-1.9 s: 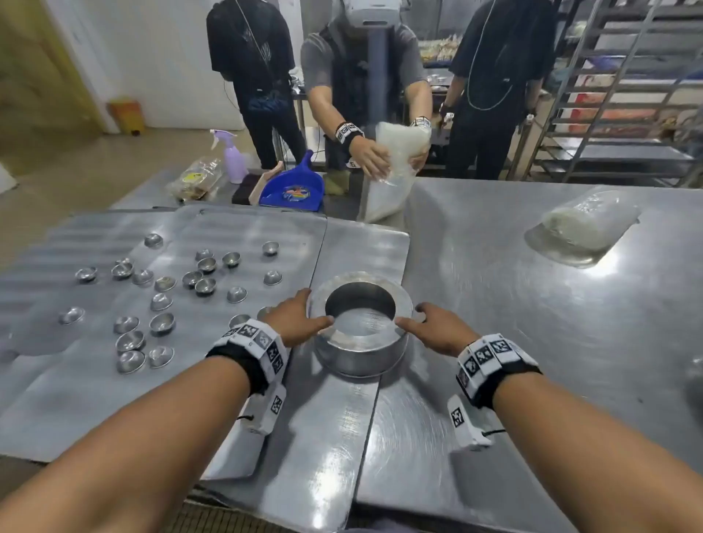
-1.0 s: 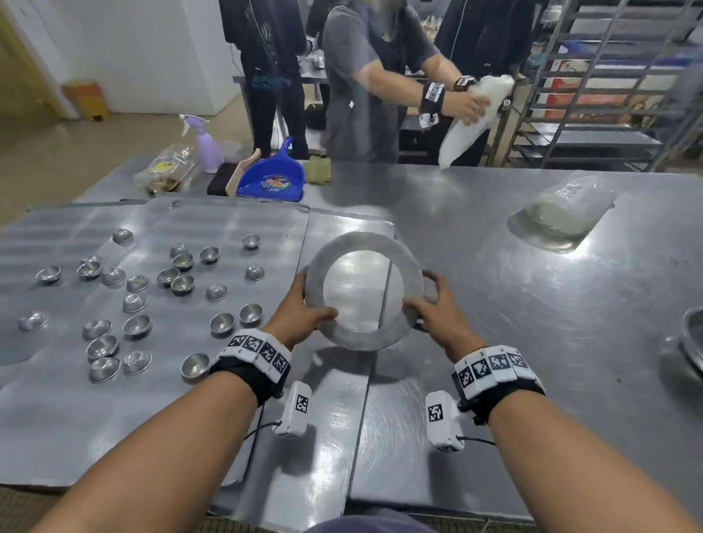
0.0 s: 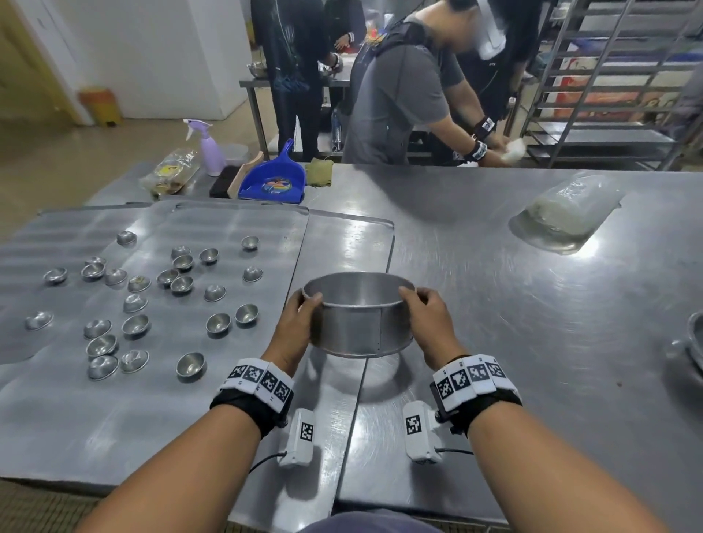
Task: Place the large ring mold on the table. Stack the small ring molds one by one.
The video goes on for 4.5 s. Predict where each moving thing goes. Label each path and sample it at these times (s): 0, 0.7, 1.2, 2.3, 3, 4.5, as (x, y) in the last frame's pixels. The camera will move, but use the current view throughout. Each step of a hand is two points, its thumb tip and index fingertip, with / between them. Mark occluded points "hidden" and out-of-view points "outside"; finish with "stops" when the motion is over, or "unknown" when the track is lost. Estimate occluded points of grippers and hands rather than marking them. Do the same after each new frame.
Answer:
large metal ring mold: (359, 314) (443, 327) (459, 336) (363, 333) stops
small metal cup mold: (190, 366) (190, 366) (190, 366) (190, 365) (180, 357) (150, 336)
small metal cup mold: (247, 314) (247, 314) (247, 314) (245, 314) (252, 330) (162, 334)
left hand: (319, 293)/(323, 289) (401, 347)/(401, 317) (416, 341)/(397, 313) (190, 354)/(189, 346) (180, 362)/(187, 357) (149, 337)/(157, 333)
right hand: (404, 286)/(410, 290) (483, 352)/(490, 323) (497, 339)/(506, 324) (233, 328)/(244, 311) (231, 335)/(255, 315) (203, 326)/(217, 311)

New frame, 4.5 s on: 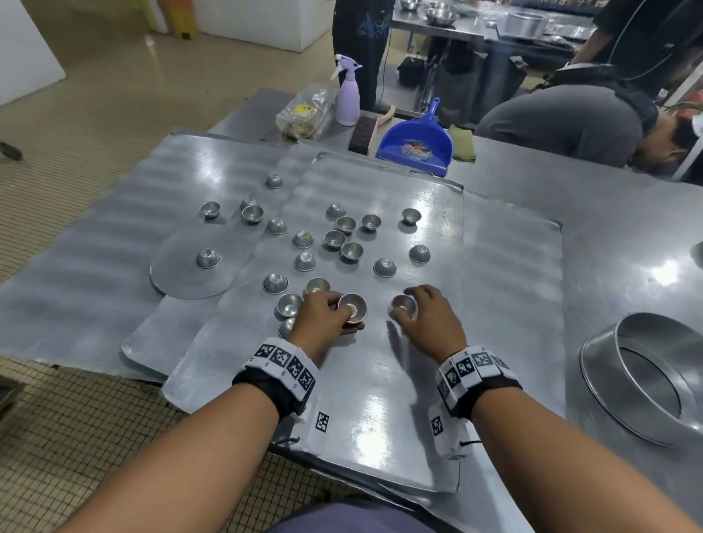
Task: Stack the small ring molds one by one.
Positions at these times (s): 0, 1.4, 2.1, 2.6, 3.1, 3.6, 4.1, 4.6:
small metal cup mold: (403, 306) (376, 309) (277, 316) (280, 340) (281, 342) (281, 341) (283, 347) hidden
small metal cup mold: (321, 328) (321, 328) (321, 328) (328, 330) (339, 332) (338, 341) (331, 334) (279, 360)
left hand: (347, 311)/(356, 308) (349, 316)/(361, 317) (286, 316)/(287, 315) (284, 343)/(287, 344) (281, 346)/(286, 347) (283, 346)/(287, 349) (285, 351)/(293, 355) (268, 354)/(284, 364)
right hand: (397, 309)/(403, 294) (365, 320)/(375, 297) (328, 330)/(333, 299) (325, 343)/(325, 326) (330, 341)/(332, 334) (328, 355)/(332, 328) (319, 354)/(325, 317) (279, 392)/(288, 335)

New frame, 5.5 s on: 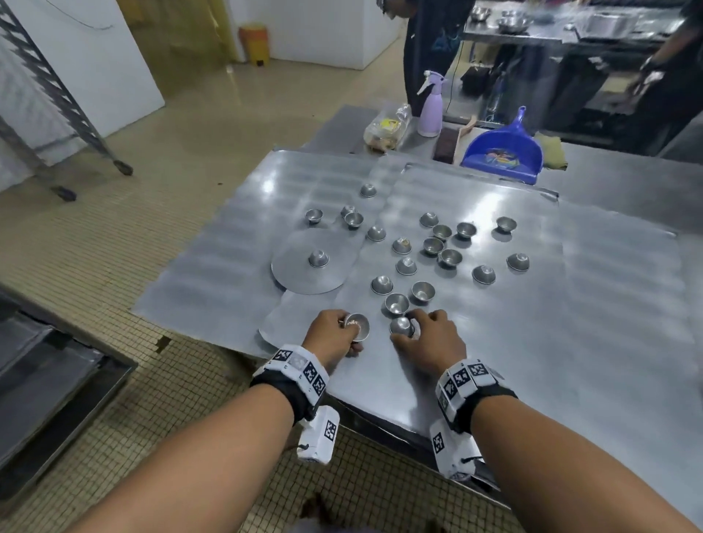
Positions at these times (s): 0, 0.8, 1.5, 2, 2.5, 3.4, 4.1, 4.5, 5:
small metal cup mold: (402, 326) (419, 322) (426, 330) (420, 331) (409, 317) (356, 324) (356, 324) (356, 319) hidden
small metal cup mold: (397, 304) (397, 304) (397, 304) (397, 304) (397, 304) (397, 303) (396, 314) (396, 317) (377, 303)
left hand: (352, 331)/(360, 328) (351, 323)/(358, 325) (353, 327)/(359, 328) (352, 324)/(359, 325) (352, 322)/(360, 322) (355, 324)/(359, 324) (355, 326)/(360, 327) (354, 322)/(361, 324) (362, 297)/(377, 308)
right hand: (396, 335)/(407, 321) (414, 336)/(417, 311) (414, 343)/(421, 332) (410, 344)/(413, 328) (395, 332)/(399, 306) (390, 316)/(399, 293) (396, 322)/(403, 315) (391, 327)/(396, 313) (370, 318)/(381, 293)

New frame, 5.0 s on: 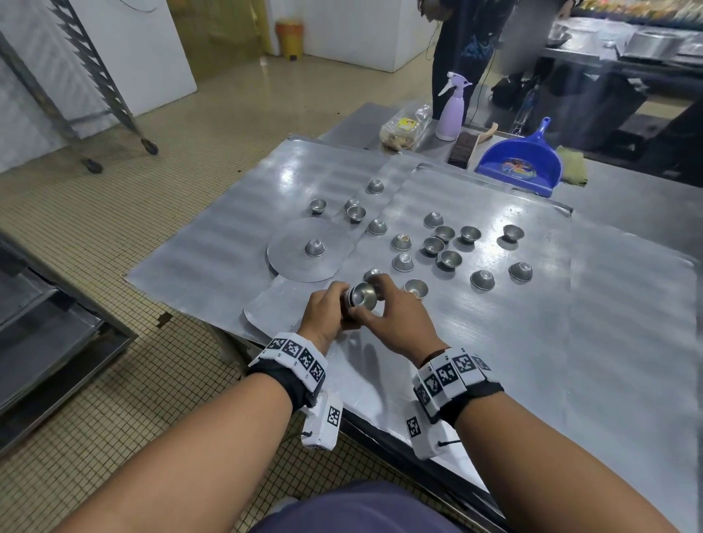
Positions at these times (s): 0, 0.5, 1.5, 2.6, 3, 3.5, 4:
small metal cup mold: (364, 296) (351, 308) (351, 307) hidden hidden hidden hidden
small metal cup mold: (415, 289) (411, 293) (412, 295) (402, 280) (416, 289) stops
left hand: (348, 288)/(361, 299) (348, 312)/(354, 316) (349, 310)/(354, 316) (389, 267)/(400, 281) (411, 294)/(415, 295) (411, 301)/(416, 304) (411, 300)/(417, 303)
right hand: (352, 309)/(368, 285) (390, 309)/(401, 292) (409, 303)/(413, 302) (386, 294)/(398, 265) (456, 303)/(467, 285) (478, 292)/(486, 276) (466, 299)/(476, 281)

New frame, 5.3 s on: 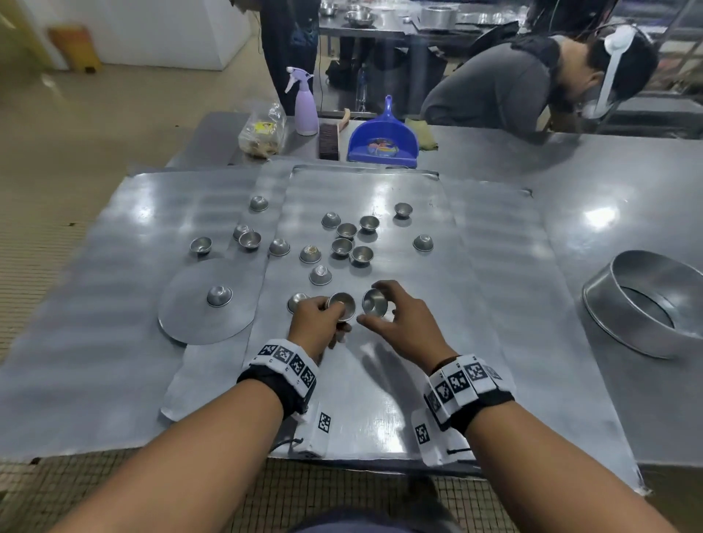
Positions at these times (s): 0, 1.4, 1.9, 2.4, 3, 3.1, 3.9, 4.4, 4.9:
small metal cup mold: (375, 302) (364, 284) (366, 285) (369, 280) hidden hidden hidden hidden hidden
small metal cup mold: (423, 242) (415, 248) (419, 265) (409, 268) (368, 271) (366, 277) (363, 281) (364, 277) hidden
small metal cup mold: (403, 210) (403, 210) (403, 210) (403, 210) (403, 210) (403, 210) (410, 217) (409, 258) (376, 266)
left hand: (340, 308)/(345, 315) (364, 289)/(366, 296) (366, 288)/(367, 297) (367, 285)/(371, 291) (372, 271)/(375, 276) (370, 278)/(371, 280) (365, 280)/(369, 281) (369, 277)/(373, 280) (361, 258)/(367, 269)
right hand: (360, 317)/(374, 290) (419, 250)/(417, 242) (414, 270)/(415, 259) (404, 277)/(404, 256) (390, 269)/(387, 245) (401, 255)/(400, 242) (409, 223)/(408, 226) (402, 264)/(405, 249) (371, 275)/(371, 252)

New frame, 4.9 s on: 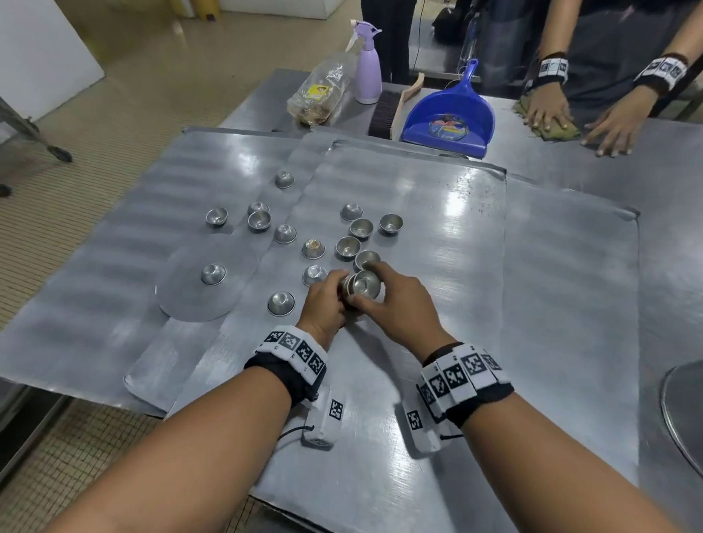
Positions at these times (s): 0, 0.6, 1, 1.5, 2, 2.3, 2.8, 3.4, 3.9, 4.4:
small metal cup mold: (365, 285) (330, 296) (330, 296) (330, 293) hidden hidden hidden hidden hidden hidden
small metal cup mold: (367, 259) (366, 264) (378, 281) (376, 293) (308, 293) (256, 296) (269, 301) (346, 315) (361, 305) (401, 302)
small metal cup mold: (315, 275) (315, 275) (315, 275) (315, 275) (315, 276) (314, 277) (325, 282) (392, 302) (395, 306) (457, 305)
left hand: (351, 271)/(359, 284) (332, 300)/(337, 300) (332, 300)/(338, 302) (332, 296)/(337, 297) (303, 278)/(313, 289) (261, 299)/(266, 303) (273, 302)/(277, 304) (346, 317)/(349, 322) (360, 307)/(363, 314) (402, 308)/(396, 309)
right hand: (352, 295)/(363, 266) (364, 280)/(368, 262) (374, 286)/(377, 279) (362, 304)/(373, 277) (297, 311)/(308, 272) (314, 278)/(312, 261) (325, 290)/(325, 271) (383, 316)/(390, 291) (385, 320)/(393, 280) (447, 313)/(456, 299)

